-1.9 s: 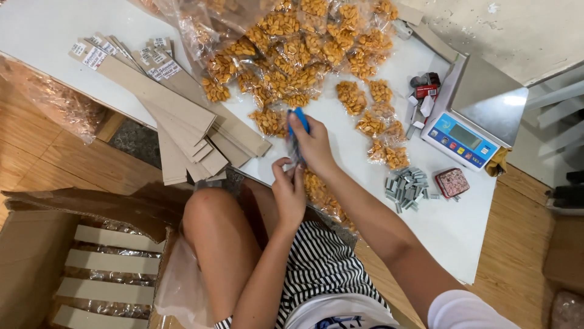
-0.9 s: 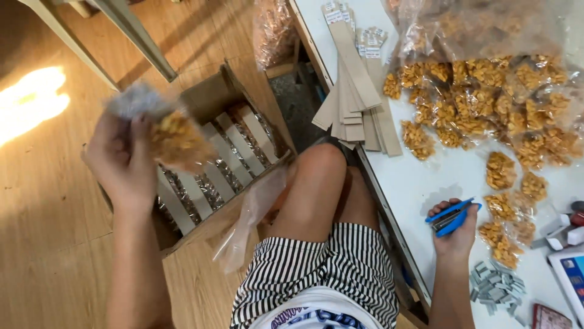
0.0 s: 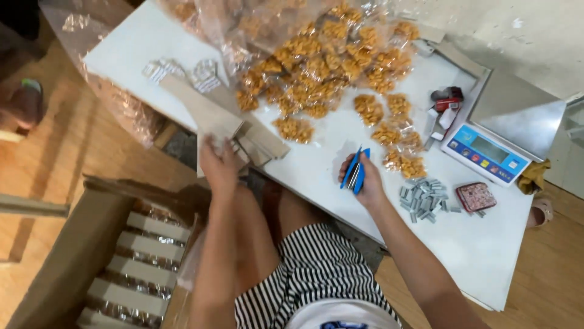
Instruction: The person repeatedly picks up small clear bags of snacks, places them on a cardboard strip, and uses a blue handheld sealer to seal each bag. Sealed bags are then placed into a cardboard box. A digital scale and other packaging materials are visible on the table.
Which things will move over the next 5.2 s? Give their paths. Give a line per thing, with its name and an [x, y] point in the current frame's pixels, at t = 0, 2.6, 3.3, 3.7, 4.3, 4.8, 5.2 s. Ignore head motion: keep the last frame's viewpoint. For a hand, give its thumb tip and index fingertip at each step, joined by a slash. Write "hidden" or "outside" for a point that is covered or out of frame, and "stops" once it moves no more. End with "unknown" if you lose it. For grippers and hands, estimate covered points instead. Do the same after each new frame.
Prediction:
blue stapler: [355, 171] [459, 196] [376, 128] [305, 51] [322, 34] [375, 72] [425, 108]
bunch of cardboard strips: [208, 114] [345, 234] [377, 214] [377, 214] [377, 214] [377, 214] [349, 241]
heap of small snack bags: [315, 69] [315, 69] [315, 69] [326, 76] [330, 80] [359, 92] [356, 91]
left hand: [223, 144]/[213, 139] [308, 270]/[308, 240] [285, 211]/[284, 190] [284, 84]/[264, 61] [309, 67]/[288, 48] [333, 107]/[330, 73] [303, 258]/[295, 238]
right hand: [363, 153]/[348, 159] [455, 181]/[450, 186] [365, 129]/[366, 123] [313, 61]/[294, 38] [328, 47]/[316, 32] [382, 89]/[364, 71] [412, 121]/[410, 105]

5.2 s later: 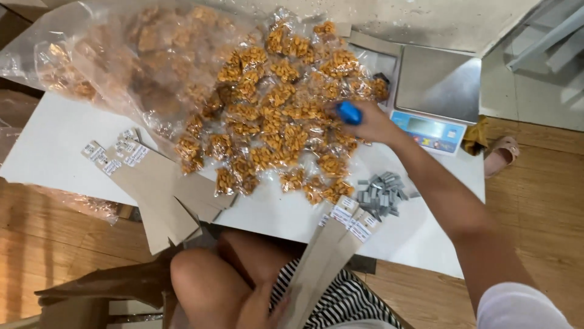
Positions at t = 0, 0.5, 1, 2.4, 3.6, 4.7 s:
blue stapler: [348, 113] [401, 182] [358, 152] [290, 186] [289, 181] [298, 193]
bunch of cardboard strips: [321, 265] [323, 277] [302, 288] stops
labeled cardboard strip: hidden hidden [244, 237] [245, 157] [238, 151] [237, 163]
small clear snack bag: [339, 192] [339, 192] [339, 192] [302, 233] [295, 227] [298, 242]
left hand: [287, 293]/[275, 273] [281, 326]/[282, 306] [245, 296]/[241, 283] [288, 223]/[275, 204] [276, 216]/[268, 205] [268, 213]/[261, 202]
right hand: [341, 129]/[333, 115] [391, 175]/[387, 164] [340, 166]/[354, 143] [280, 179]/[285, 194] [272, 177]/[280, 167] [281, 200]/[290, 190]

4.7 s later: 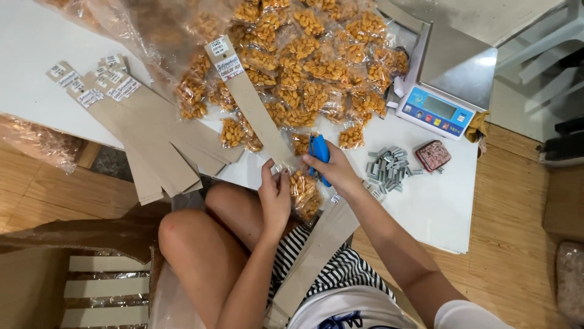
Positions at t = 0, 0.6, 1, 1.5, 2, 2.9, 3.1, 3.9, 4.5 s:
blue stapler: [318, 155] [295, 142] [291, 133] [303, 144] [301, 153] [300, 144] [304, 123] [341, 94] [322, 125]
labeled cardboard strip: [256, 114] [261, 110] [261, 125] [259, 136] [257, 139] [267, 137] [272, 138] [274, 146] [274, 145]
left hand: [285, 172]/[276, 161] [283, 173]/[278, 164] [282, 172]/[282, 175] [281, 167]/[280, 174] [277, 172]/[272, 167] [279, 165]/[275, 157] [280, 166]/[274, 157] [279, 165]/[277, 175] [260, 158]/[267, 151]
right hand: [301, 160]/[309, 152] [289, 126]/[288, 128] [284, 126]/[282, 134] [296, 153]/[302, 135] [305, 161]/[308, 152] [290, 158]/[295, 136] [286, 135]/[297, 118] [329, 103]/[341, 96] [303, 142]/[307, 116]

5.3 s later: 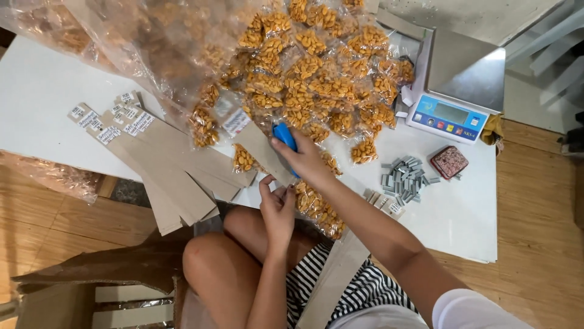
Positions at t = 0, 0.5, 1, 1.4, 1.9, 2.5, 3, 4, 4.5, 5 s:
blue stapler: [286, 142] [299, 136] [332, 161] [343, 177] [355, 170] [309, 152] [286, 161] [299, 155] [283, 146] [333, 157]
labeled cardboard strip: [283, 174] [275, 171] [258, 173] [277, 179] [299, 185] [299, 185] [295, 197] [296, 194] [302, 201] [306, 201]
small clear snack bag: hidden hidden hidden [323, 180] [323, 180] [323, 180] [323, 180] [323, 180] [323, 180] [341, 170]
left hand: [289, 190]/[278, 178] [275, 181]/[273, 172] [267, 184]/[255, 172] [285, 191]/[271, 176] [300, 194]/[291, 176] [293, 193]/[283, 182] [285, 202]/[281, 193] [281, 193]/[277, 183] [292, 198]/[281, 192] [287, 191]/[277, 180]
right hand: [270, 143]/[278, 136] [284, 138]/[292, 143] [335, 170]/[336, 157] [338, 191]/[344, 167] [341, 189]/[339, 166] [293, 156]/[299, 146] [278, 168]/[280, 161] [286, 169]/[292, 155] [275, 142]/[276, 155] [324, 163]/[332, 150]

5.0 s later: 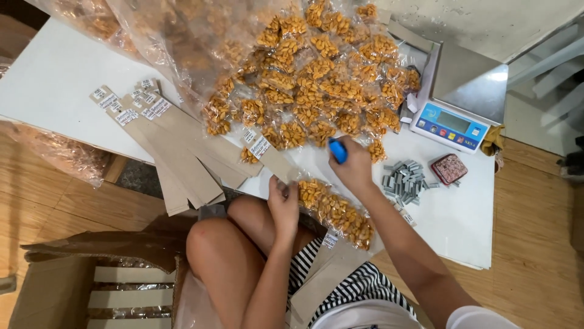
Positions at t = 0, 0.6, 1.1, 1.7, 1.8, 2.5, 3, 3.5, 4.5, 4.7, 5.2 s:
blue stapler: [338, 151] [309, 139] [287, 135] [307, 144] [292, 142] [265, 123] [299, 121] [260, 135] [340, 165] [341, 170] [343, 169]
labeled cardboard strip: [308, 190] [307, 191] [304, 191] [312, 192] [313, 193] [302, 187] [314, 193] [307, 195] outside outside outside
small clear snack bag: [347, 151] [314, 186] hidden hidden hidden hidden hidden hidden hidden hidden hidden
left hand: [292, 180]/[283, 169] [282, 180]/[277, 172] [279, 175]/[279, 176] [258, 171]/[271, 162] [272, 174]/[275, 168] [279, 175]/[269, 168] [255, 174]/[260, 166] [268, 177]/[258, 170] outside outside outside
right hand: [328, 156]/[337, 143] [295, 151]/[302, 132] [278, 129]/[282, 141] [296, 163]/[295, 137] [286, 162]/[282, 139] [251, 121]/[262, 135] [287, 140]/[286, 114] [241, 132]/[249, 132] [337, 144]/[330, 155] stops

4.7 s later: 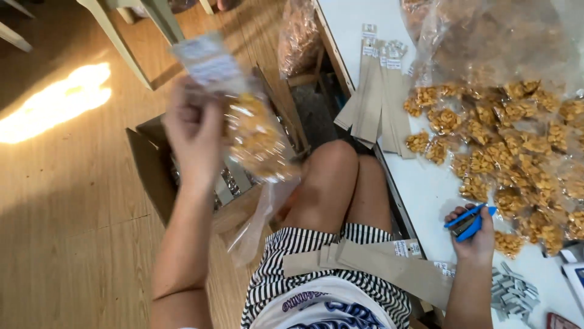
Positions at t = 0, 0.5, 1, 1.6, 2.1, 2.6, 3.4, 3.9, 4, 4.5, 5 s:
blue stapler: [468, 222] [469, 224] [431, 222] [436, 283] [438, 244] [468, 236] [463, 233] [466, 225] [495, 224] [438, 212] [433, 250]
labeled cardboard strip: [242, 119] [209, 172] hidden hidden hidden hidden hidden hidden hidden hidden hidden
left hand: [220, 96]/[216, 84] [240, 187]/[241, 188] [378, 216]/[387, 203] [397, 256]/[390, 261] [409, 235]/[416, 249] [422, 226]/[434, 229] [413, 222]/[428, 227] [431, 230]/[441, 219] [452, 230]/[472, 217] [429, 205]/[440, 195] [423, 237]/[430, 245]
right hand: [486, 205]/[469, 207] [485, 206]/[471, 207] [453, 207]/[429, 206] [439, 295]/[432, 284] [503, 271]/[507, 269] [431, 250]/[433, 241] [441, 248]/[434, 242] [494, 282]/[502, 278] [494, 281]/[502, 278] [490, 267]/[492, 259] [493, 244]/[484, 231]

